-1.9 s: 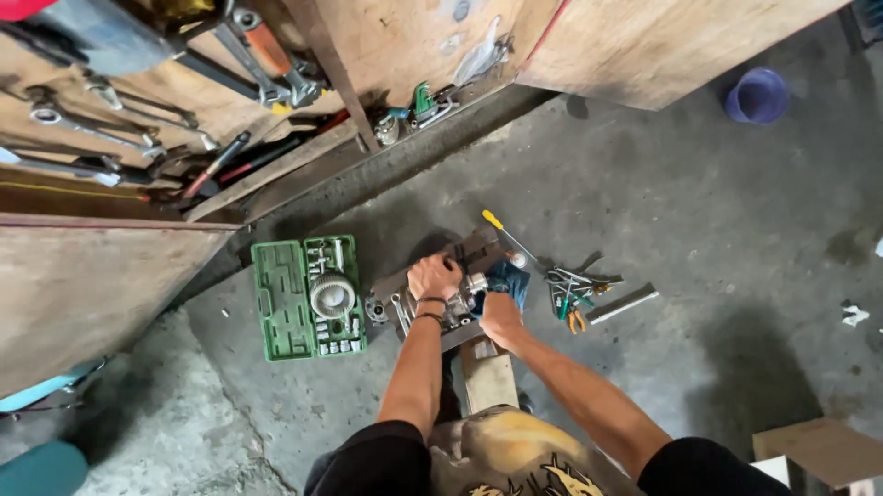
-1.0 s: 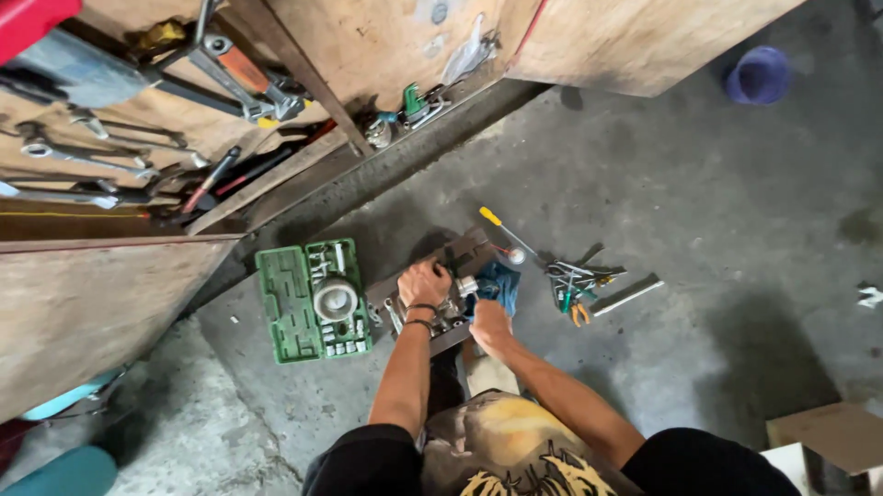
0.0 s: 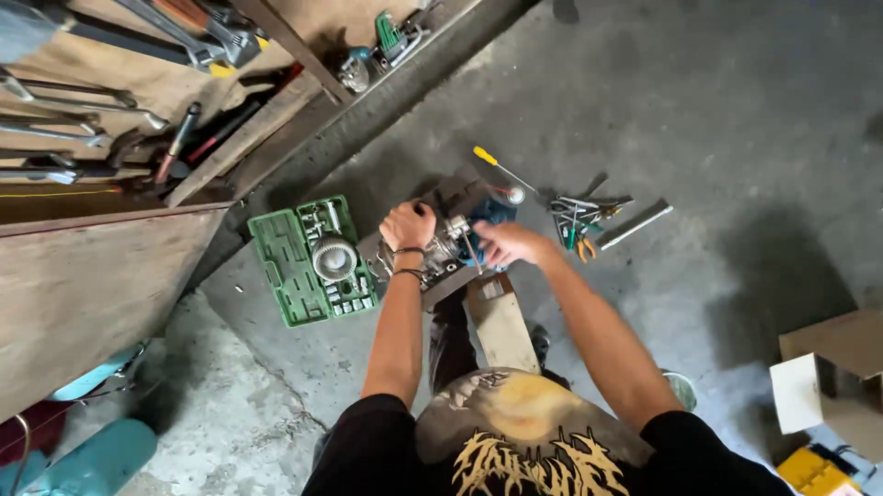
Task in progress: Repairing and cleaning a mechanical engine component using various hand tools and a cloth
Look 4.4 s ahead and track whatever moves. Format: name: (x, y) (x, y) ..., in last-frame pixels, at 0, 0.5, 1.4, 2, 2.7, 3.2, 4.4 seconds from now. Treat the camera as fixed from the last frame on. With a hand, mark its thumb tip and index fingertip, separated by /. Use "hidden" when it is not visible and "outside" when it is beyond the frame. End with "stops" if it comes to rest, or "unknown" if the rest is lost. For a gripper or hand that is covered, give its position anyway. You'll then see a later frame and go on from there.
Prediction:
blue cloth: (491, 220) (495, 234) (525, 263) (624, 273) (509, 304) (488, 268) (453, 247)
left hand: (420, 206)/(421, 206) (422, 209)/(419, 212) (431, 213)/(423, 202) (508, 303)/(505, 294) (516, 292)/(521, 287) (468, 260)/(469, 263) (460, 289)/(462, 293)
right hand: (479, 221)/(485, 247) (503, 246)/(518, 246) (548, 231)/(535, 232) (736, 261)/(710, 257) (575, 261)/(583, 215) (517, 225)/(495, 235) (454, 175)/(463, 188)

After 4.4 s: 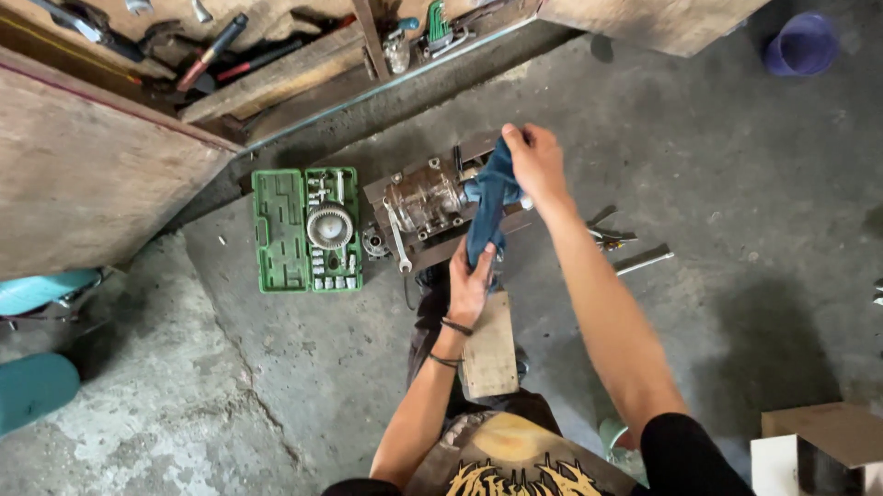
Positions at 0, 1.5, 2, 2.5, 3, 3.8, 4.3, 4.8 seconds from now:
blue cloth: (491, 201) (475, 215) (481, 218) (483, 211) (485, 209) (485, 216) (484, 200) (478, 216)
left hand: (491, 245)/(491, 251) (471, 241)/(457, 215) (478, 235)/(465, 220) (490, 234)/(462, 216) (493, 233)/(462, 216) (481, 241)/(464, 220) (480, 248)/(472, 217) (488, 243)/(467, 215)
right hand: (506, 128)/(510, 146) (473, 253)/(483, 254) (478, 185)/(484, 174) (484, 179)/(488, 170) (502, 180)/(502, 160) (488, 250)/(503, 254) (439, 223)/(449, 225) (487, 181)/(502, 173)

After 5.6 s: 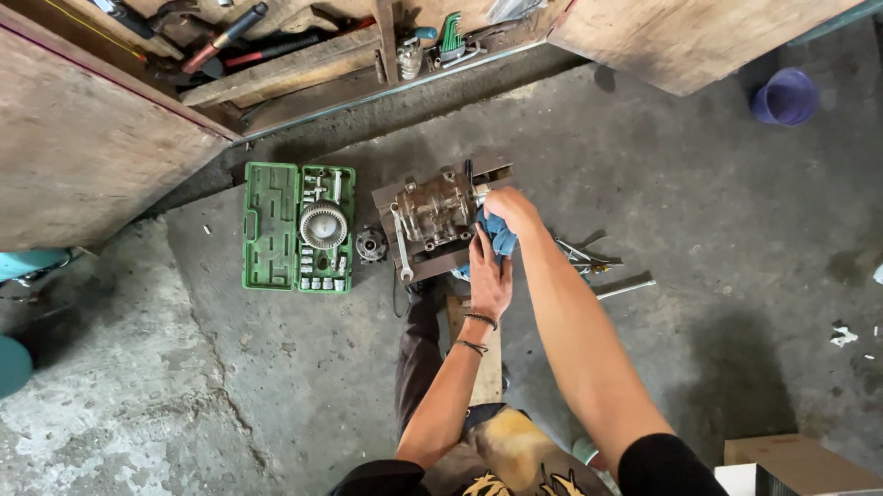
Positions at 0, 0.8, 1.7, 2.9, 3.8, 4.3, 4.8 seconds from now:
blue cloth: (497, 234) (498, 232) (504, 242) (513, 239) (509, 257) (503, 261) (499, 276)
L-shaped metal socket wrench: hidden hidden (485, 239) (490, 235) (492, 220) (490, 222) (496, 229)
left hand: (510, 260)/(480, 226) (496, 244)/(476, 233) (562, 296)/(546, 261) (551, 275)/(556, 258) (468, 191)/(450, 162) (465, 189)/(446, 195) (460, 186)/(444, 195)
right hand: (485, 218)/(494, 213) (477, 211)/(501, 205) (476, 201)/(489, 202) (482, 226)/(499, 222) (497, 225)/(510, 227) (490, 225)/(505, 233) (484, 245)/(500, 253)

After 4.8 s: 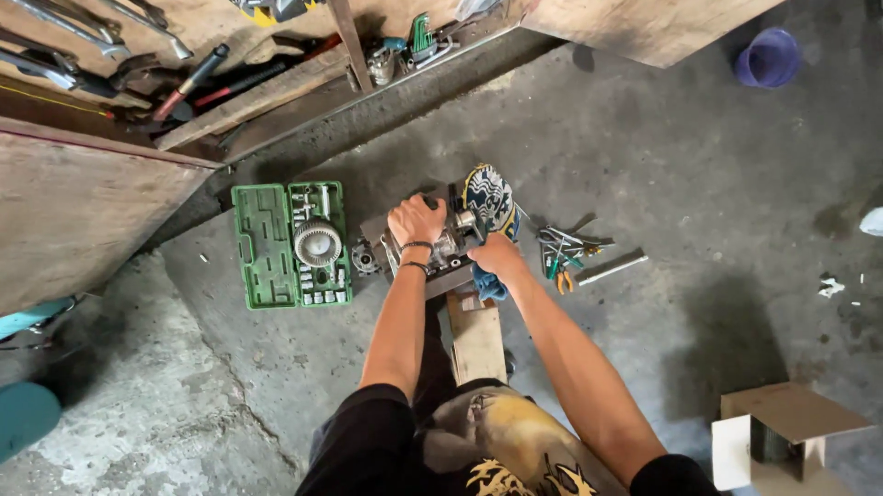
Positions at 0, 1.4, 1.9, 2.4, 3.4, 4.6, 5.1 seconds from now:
left hand: (438, 201)/(424, 210) (433, 209)/(423, 207) (434, 206)/(423, 200) (432, 207)/(419, 203) (450, 203)/(437, 193) (436, 184)/(428, 189) (439, 186)/(428, 185)
right hand: (469, 256)/(486, 259) (477, 253)/(489, 263) (481, 252)/(489, 262) (480, 256)/(486, 265) (478, 248)/(489, 260) (487, 235)/(493, 244) (485, 238)/(494, 249)

